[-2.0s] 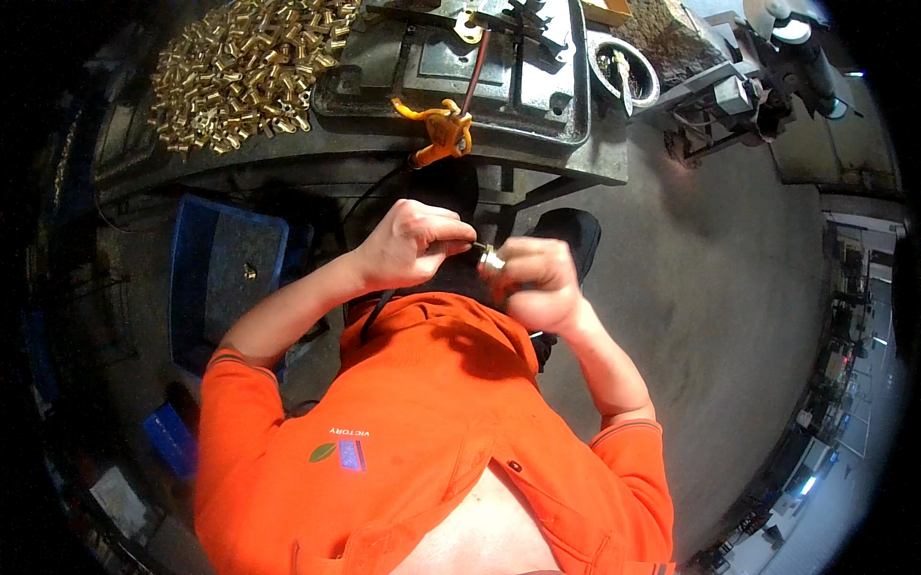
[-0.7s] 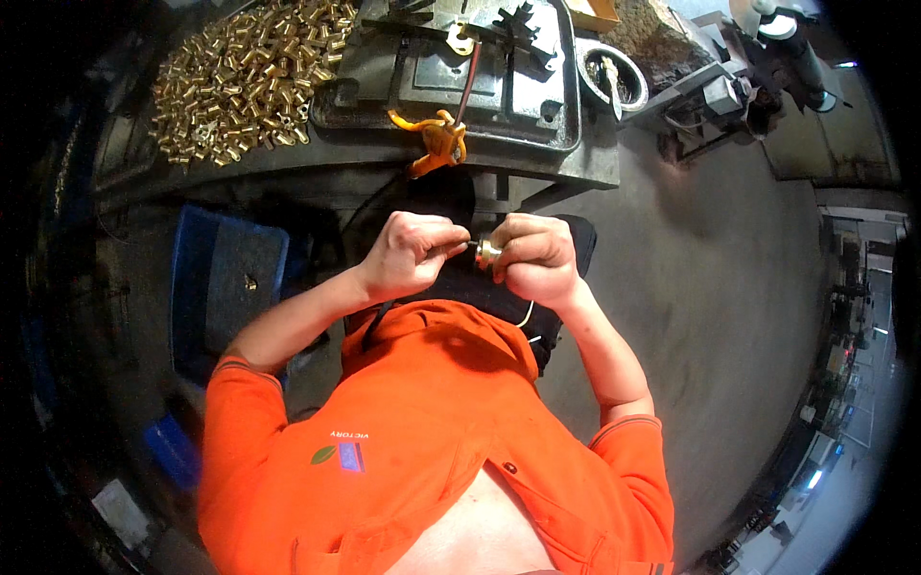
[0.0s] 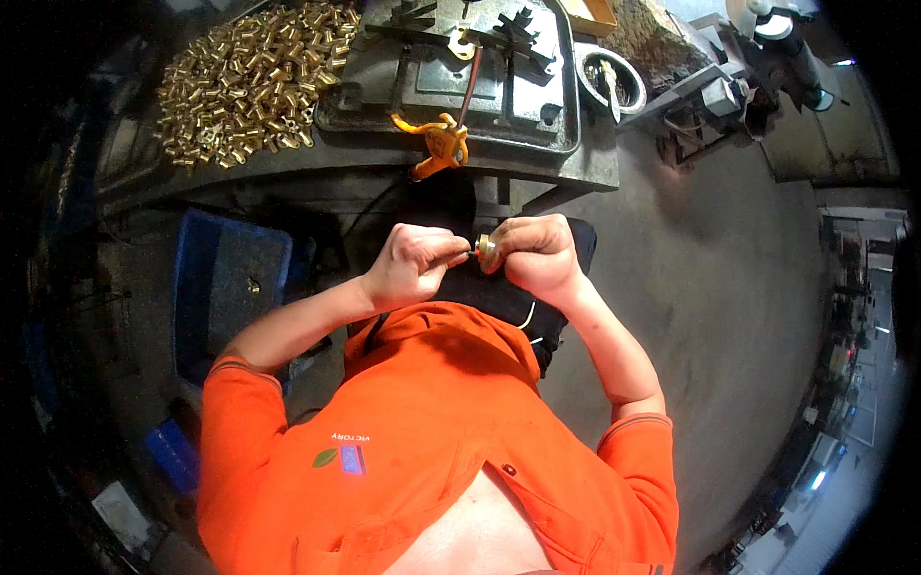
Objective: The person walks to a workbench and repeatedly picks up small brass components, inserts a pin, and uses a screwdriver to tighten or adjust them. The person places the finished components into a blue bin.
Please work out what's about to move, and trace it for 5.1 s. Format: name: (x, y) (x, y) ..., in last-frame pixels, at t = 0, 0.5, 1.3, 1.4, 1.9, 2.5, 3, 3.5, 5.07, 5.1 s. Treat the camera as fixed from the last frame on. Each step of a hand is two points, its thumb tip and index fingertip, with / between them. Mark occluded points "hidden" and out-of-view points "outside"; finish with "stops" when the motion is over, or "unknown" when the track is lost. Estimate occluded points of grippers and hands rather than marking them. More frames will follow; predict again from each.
small brass fitting: (486, 249) (476, 263) (496, 255) (490, 273) (504, 261) (514, 253) hidden hidden (582, 156) (582, 156)
small brass fitting: (255, 285) (255, 285) (255, 285) (255, 285) (255, 285) (255, 285) (255, 285) (255, 285) (258, 204) (265, 196)
thin dark metal pin: (472, 253) (465, 241) (464, 256) (466, 250) (480, 253) (476, 258) hidden hidden (241, 192) (249, 188)
yellow-handled air blow gun: (445, 142) (445, 142) (445, 142) (445, 142) (445, 142) (445, 142) (445, 142) (445, 142) (422, 166) (401, 187)
left hand: (455, 257)/(463, 250) (454, 249)/(458, 244) (450, 257)/(457, 253) (453, 254)/(459, 248) (467, 257)/(472, 251) (464, 262)/(467, 255) (331, 208)/(338, 217) (245, 314)/(244, 317) (239, 200)/(253, 194) (244, 192)/(257, 187)
right hand: (505, 263)/(493, 264) (486, 293)/(483, 286) (508, 277)/(496, 279) (497, 299)/(487, 296) (501, 287)/(497, 285) (515, 273)/(505, 274) (586, 200)/(586, 202) (617, 155)/(604, 152) (424, 184)/(417, 171) (418, 189)/(412, 179)

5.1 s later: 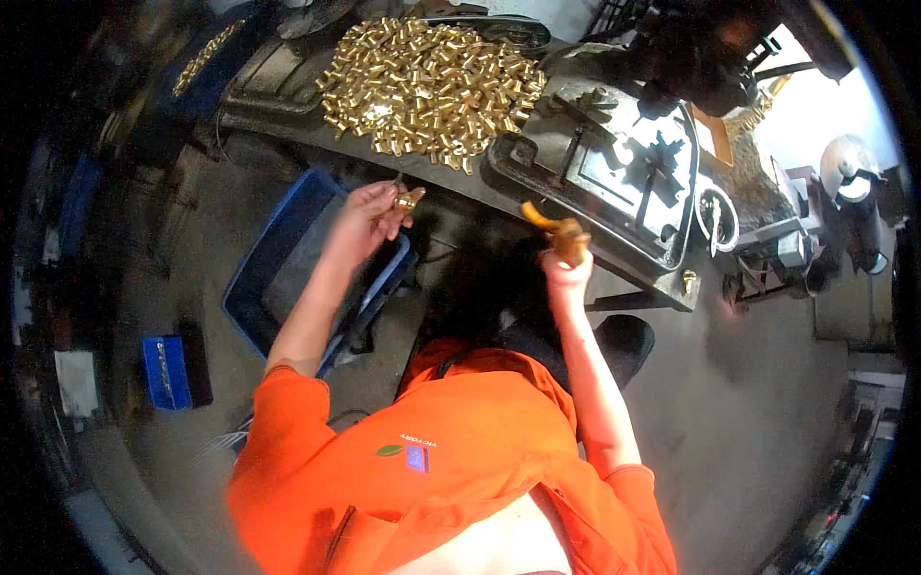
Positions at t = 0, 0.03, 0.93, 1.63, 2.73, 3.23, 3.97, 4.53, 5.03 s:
small brass fitting: (407, 201) (417, 198) (433, 203) (453, 206) (441, 213) (446, 216) (433, 210) (437, 213) (432, 201)
thin dark metal pin: (397, 183) (406, 183) (423, 183) hidden hidden hidden (430, 190) (440, 193) (430, 182)
yellow-handled air blow gun: (567, 239) (545, 248) (564, 283) (551, 273) (533, 265) (538, 266) (545, 270) (536, 284) (607, 221)
left hand: (393, 188)/(406, 190) (400, 184)/(413, 186) (415, 186)/(431, 192) (439, 218)/(446, 201) (418, 235)/(433, 218) (422, 236)/(438, 221) (427, 193)/(435, 205) (434, 198)/(439, 208) (427, 186)/(431, 198)
right hand: (550, 252)/(549, 239) (545, 254)/(544, 243) (554, 310)/(565, 274) (553, 298)/(564, 288) (542, 288)/(560, 283) (545, 291)/(561, 285) (548, 295)/(561, 290) (543, 306)/(552, 296) (591, 228)/(589, 200)

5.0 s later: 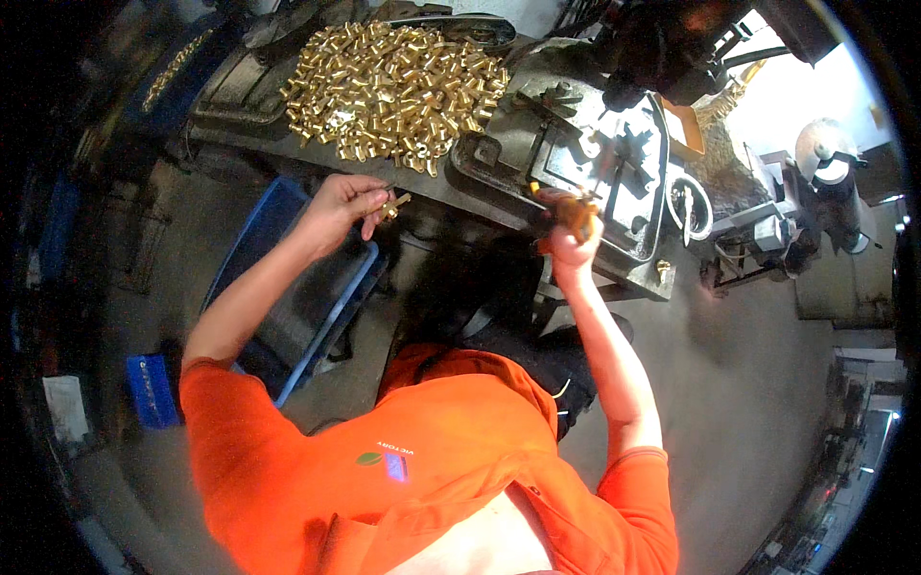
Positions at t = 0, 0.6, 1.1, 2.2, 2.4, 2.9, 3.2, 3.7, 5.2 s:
small brass fitting: (393, 207) (450, 241) (528, 292) (559, 319) (565, 330) (556, 336) (553, 341) (551, 343) (561, 318)
thin dark metal pin: (390, 188) (448, 222) (522, 262) (541, 296) (549, 308) (549, 321) stops
yellow-handled air blow gun: (571, 216) (552, 232) stops
left hand: (387, 192)/(393, 203) (439, 229)/(444, 240) (514, 268)/(525, 275) (534, 302)/(540, 305) (541, 314)/(547, 316) (544, 325)/(541, 329) (542, 324)/(544, 318) (527, 329)/(534, 322) (529, 326)/(535, 322)
right hand: (556, 223)/(553, 195) (552, 273)/(569, 230) (524, 357)/(518, 310) (569, 360)/(556, 334) (577, 370)/(565, 346) (568, 373)/(563, 345) (571, 374)/(560, 357) (573, 373)/(559, 358) (577, 336)/(569, 330)

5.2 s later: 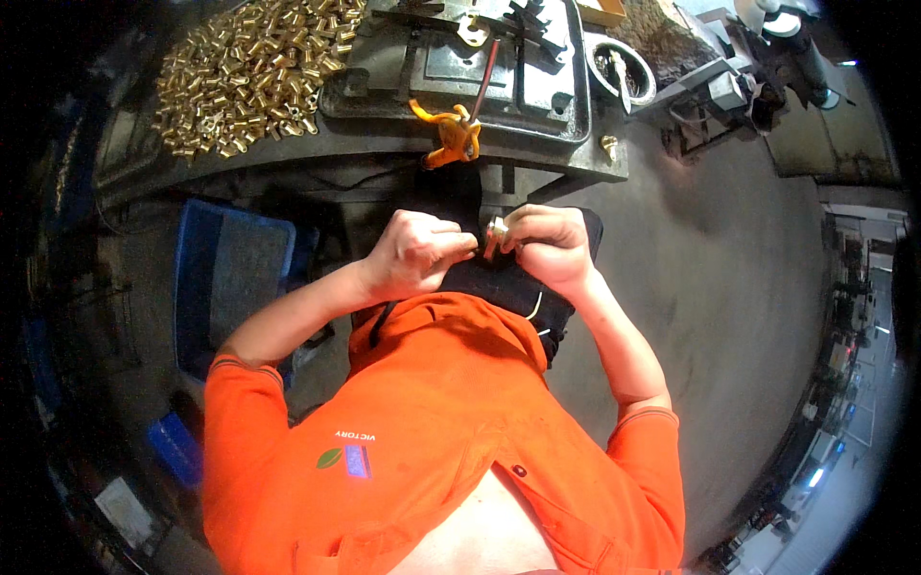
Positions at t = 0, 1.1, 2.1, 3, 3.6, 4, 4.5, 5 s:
small brass fitting: (495, 236) (480, 260) (489, 233) (484, 245) (494, 232) (487, 241) (486, 226) (478, 240)
thin dark metal pin: (479, 249) (471, 237) (478, 243) hidden hidden hidden (474, 235) (469, 233)
left hand: (462, 255)/(467, 249) (454, 247)/(460, 239) (466, 250)/(471, 243) (460, 240)/(474, 234) (460, 246)/(468, 239) (455, 246)/(464, 239) (471, 244)/(476, 233) (464, 233)/(466, 240)
right hand: (521, 251)/(508, 247) (501, 293)/(492, 286) (507, 227)/(494, 236) (499, 255)/(490, 255) (515, 244)/(506, 253) (507, 263)/(500, 269) (502, 227)/(491, 236) (496, 251)/(487, 259)

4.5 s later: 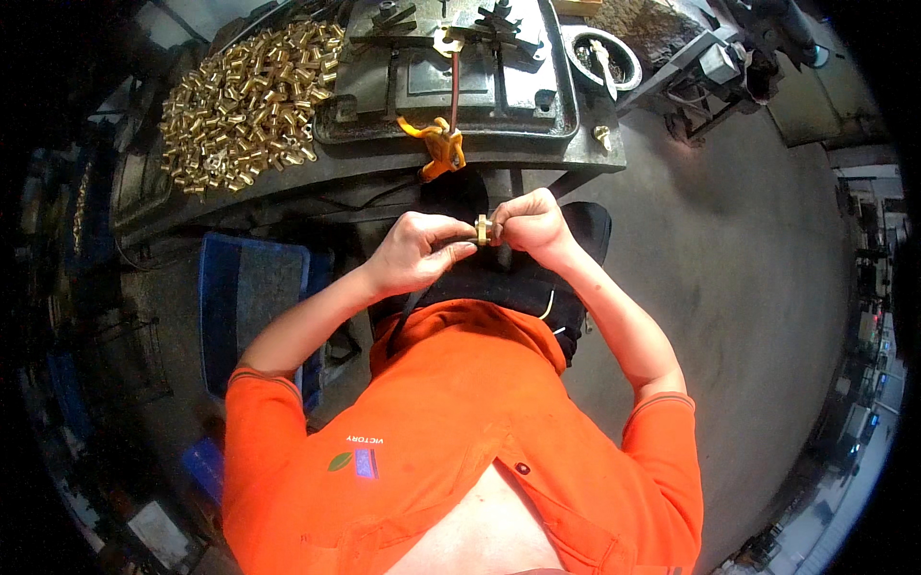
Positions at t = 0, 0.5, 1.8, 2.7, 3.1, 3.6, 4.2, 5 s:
small brass fitting: (485, 230) (480, 244) (478, 250) (464, 258) (470, 255) (473, 237) (458, 192) (349, 229)
thin dark metal pin: (473, 240) (469, 239) (471, 243) (464, 239) (468, 241) (472, 241) (466, 218) (401, 233)
left hand: (470, 250)/(475, 239) (464, 239)/(467, 246) (461, 247)/(464, 240) (449, 244)/(452, 237) (454, 246)/(456, 239) (457, 249)/(462, 237) (452, 222)/(456, 214) (391, 243)/(391, 236)
right hand: (501, 229)/(491, 239) (499, 254)/(491, 262) (510, 270)/(494, 279) (520, 272)/(495, 281) (512, 280)/(496, 295) (520, 242)/(500, 252) (505, 256)/(500, 264) (444, 253)/(427, 266)

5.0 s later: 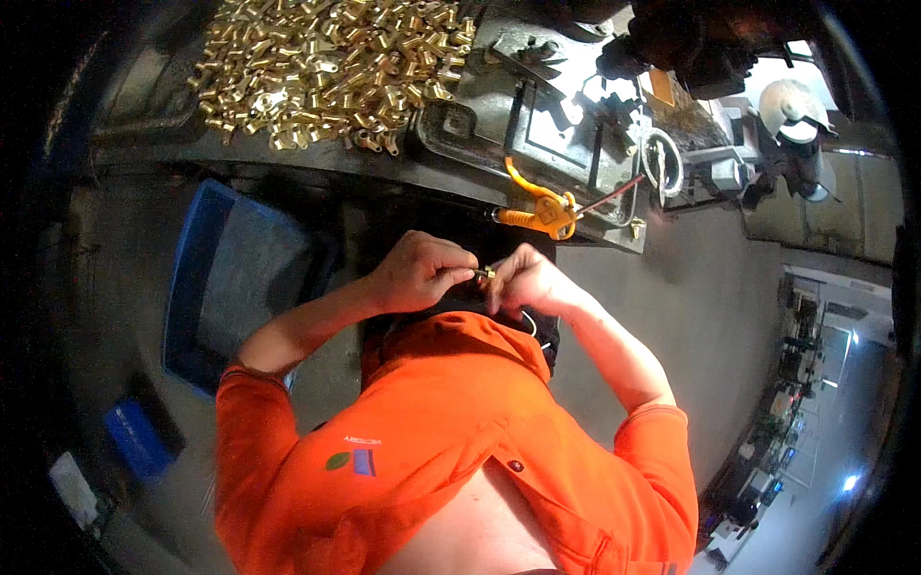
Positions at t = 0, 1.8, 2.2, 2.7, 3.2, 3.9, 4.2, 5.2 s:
small brass fitting: (485, 276) (390, 301) (321, 255) (288, 263) (264, 269) stops
thin dark metal pin: (479, 270) hidden hidden hidden hidden (330, 191) (247, 217) (259, 218)
yellow-handled air blow gun: (551, 214) (551, 214) (551, 214) (551, 214) (551, 214) (500, 257) (417, 298) (395, 266)
left hand: (467, 276)/(467, 269) (376, 282)/(380, 272) (333, 311)/(339, 304) (270, 328)/(271, 314) (362, 271)/(367, 260) (329, 209)/(339, 199) (252, 239)/(248, 215) (253, 238)/(254, 218)
right hand: (511, 298)/(493, 306) (427, 307)/(409, 300) (358, 269)/(357, 258) (301, 295)/(300, 275) (506, 269)/(494, 236) (475, 273)/(453, 238) (435, 299)/(413, 262) (421, 273)/(418, 250)

